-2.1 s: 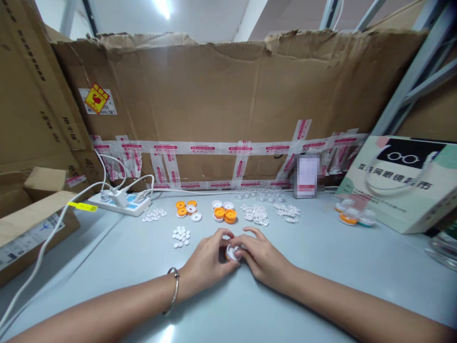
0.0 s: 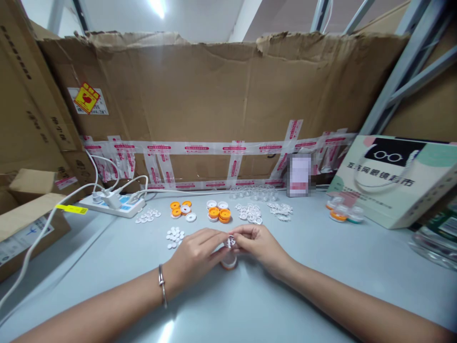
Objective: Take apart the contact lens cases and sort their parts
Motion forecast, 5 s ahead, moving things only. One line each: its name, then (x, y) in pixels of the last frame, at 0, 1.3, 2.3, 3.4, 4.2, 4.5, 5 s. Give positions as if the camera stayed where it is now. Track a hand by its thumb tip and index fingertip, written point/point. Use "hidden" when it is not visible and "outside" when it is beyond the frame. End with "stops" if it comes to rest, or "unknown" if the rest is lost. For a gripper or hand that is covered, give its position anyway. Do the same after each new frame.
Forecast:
white lens basket holder: (230, 242) (228, 245) (228, 233) (231, 242) (221, 235) (226, 241) (282, 207)
left hand: (227, 248)/(234, 240) (228, 250)/(233, 243) (224, 238)/(230, 232) (227, 247)/(234, 241) (220, 242)/(227, 234) (226, 247)/(232, 240) (224, 254)/(227, 235)
right hand: (228, 238)/(226, 236) (238, 239)/(241, 235) (229, 236)/(228, 237) (230, 240)/(222, 241) (256, 215)/(254, 216) (230, 240)/(229, 235) (277, 206)/(280, 209)

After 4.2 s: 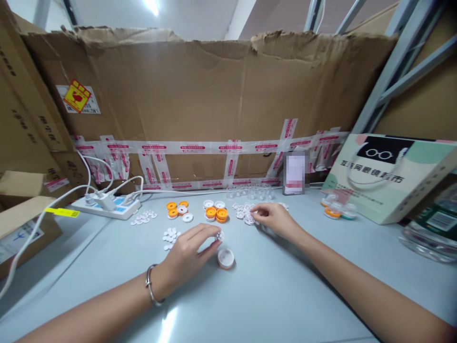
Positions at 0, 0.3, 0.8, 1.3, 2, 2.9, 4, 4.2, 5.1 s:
round white lid: (226, 257) (226, 257) (226, 257) (226, 253) (230, 229) (225, 228) stops
white lens basket holder: (218, 235) (223, 242) (278, 206) hidden hidden hidden hidden hidden hidden
small white gear: hidden hidden hidden hidden (223, 255) (226, 258) (175, 236) hidden hidden
left hand: (217, 242)/(224, 235) (223, 248)/(229, 241) (222, 255)/(224, 236) (230, 267)/(224, 252) (222, 267)/(225, 256) (225, 259)/(228, 260) (172, 235)/(170, 242) (176, 230)/(174, 238) (228, 268)/(222, 266)
right hand: (253, 214)/(251, 215) (227, 241)/(226, 236) (273, 205)/(276, 207) (234, 246)/(236, 233) (230, 235)/(226, 226) (222, 283)/(228, 258) (222, 281)/(225, 258) (222, 282)/(225, 258) (222, 284)/(232, 260)

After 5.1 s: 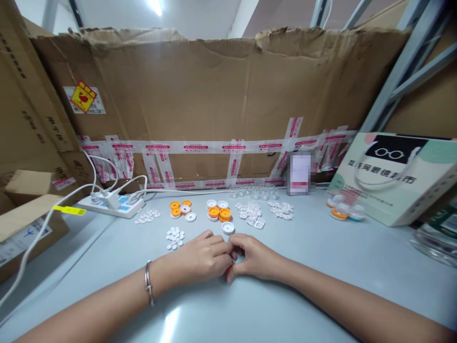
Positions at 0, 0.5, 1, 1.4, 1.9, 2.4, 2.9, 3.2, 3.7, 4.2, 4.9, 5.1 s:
orange lens case cap: (226, 262) (225, 263) (225, 263) (227, 264) (229, 258) (230, 255) (231, 254) (228, 256) (222, 256) (223, 259) (231, 257) (228, 266)
right hand: (225, 284)/(235, 260) (224, 286)/(226, 261) (224, 285)/(226, 262) (224, 280)/(231, 263) (224, 272)/(228, 261) (224, 266)/(228, 259) (226, 266)/(230, 258) (222, 269)/(226, 259) (222, 268)/(218, 256) (224, 269)/(218, 252) (231, 272)/(226, 247) (231, 270)/(227, 259)

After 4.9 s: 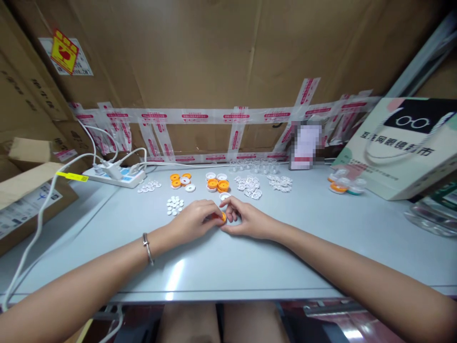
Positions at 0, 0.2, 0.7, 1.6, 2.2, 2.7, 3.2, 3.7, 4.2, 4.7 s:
orange lens case cap: (224, 217) (220, 225) (219, 218) (176, 187) stops
small white disc: hidden hidden hidden (217, 219) (218, 220) (164, 187) hidden hidden hidden hidden
left hand: (222, 221)/(222, 223) (221, 221)/(225, 225) (221, 225)/(224, 213) (181, 188)/(178, 186) (217, 221)/(219, 222) (166, 191)/(168, 191) (161, 182)/(161, 181) (223, 214)/(225, 206) (205, 197)/(207, 199) (186, 190)/(188, 190)
right hand: (223, 230)/(220, 210) (223, 228)/(220, 219) (224, 229)/(223, 215) (229, 222)/(227, 214) (282, 190)/(284, 187) (284, 186)/(286, 190) (247, 185)/(251, 188) (226, 203)/(230, 203) (255, 178)/(255, 179) (278, 177)/(276, 179)

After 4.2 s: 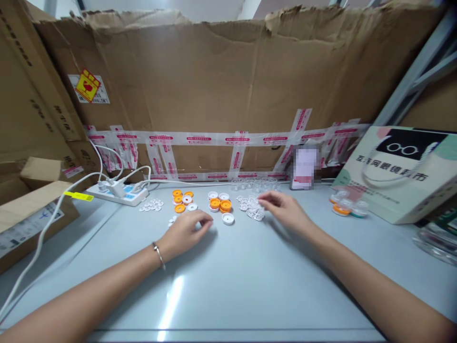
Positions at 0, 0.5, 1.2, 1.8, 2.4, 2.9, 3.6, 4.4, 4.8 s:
orange cap with white lid: (341, 210) (341, 210) (337, 216) (217, 239) (212, 232) (217, 234) (216, 232) (214, 233) (217, 238)
clear lens case cup: (344, 202) (344, 202) (284, 221) (227, 239) (224, 230) (228, 232) (241, 210) hidden hidden
white lens basket holder: hidden hidden hidden (226, 239) (223, 231) (227, 233) (222, 229) (220, 229) (232, 215)
left hand: (210, 222)/(212, 223) (191, 212)/(192, 212) (194, 214)/(196, 215) (227, 254)/(225, 237) (225, 242)/(224, 233) (228, 244)/(227, 233) (222, 240)/(224, 232) (220, 242)/(221, 232) (224, 245)/(225, 239)
right hand: (258, 202)/(258, 203) (281, 200)/(279, 202) (327, 212)/(331, 211) (220, 244)/(226, 237) (223, 239)/(221, 225) (224, 238)/(223, 221) (241, 214)/(239, 207) (228, 206)/(228, 199) (233, 218)/(226, 217)

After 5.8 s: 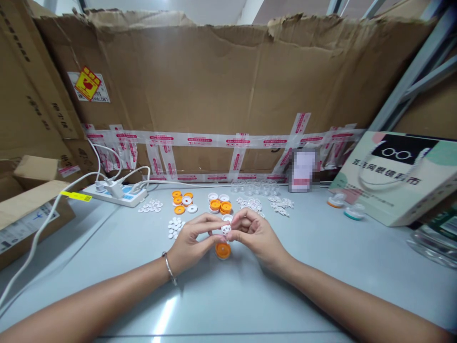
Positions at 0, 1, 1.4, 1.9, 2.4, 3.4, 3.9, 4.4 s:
left hand: (224, 236)/(231, 227) (219, 235)/(226, 237) (222, 237)/(227, 240) (226, 240)/(231, 238) (226, 235)/(226, 232) (221, 230)/(224, 234) (224, 232)/(232, 228) (225, 237)/(232, 238)
right hand: (225, 235)/(235, 226) (224, 233)/(218, 233) (224, 238)/(220, 234) (227, 230)/(228, 233) (230, 223)/(232, 231) (232, 231)/(227, 231) (231, 229)/(223, 236) (232, 237)/(226, 243)

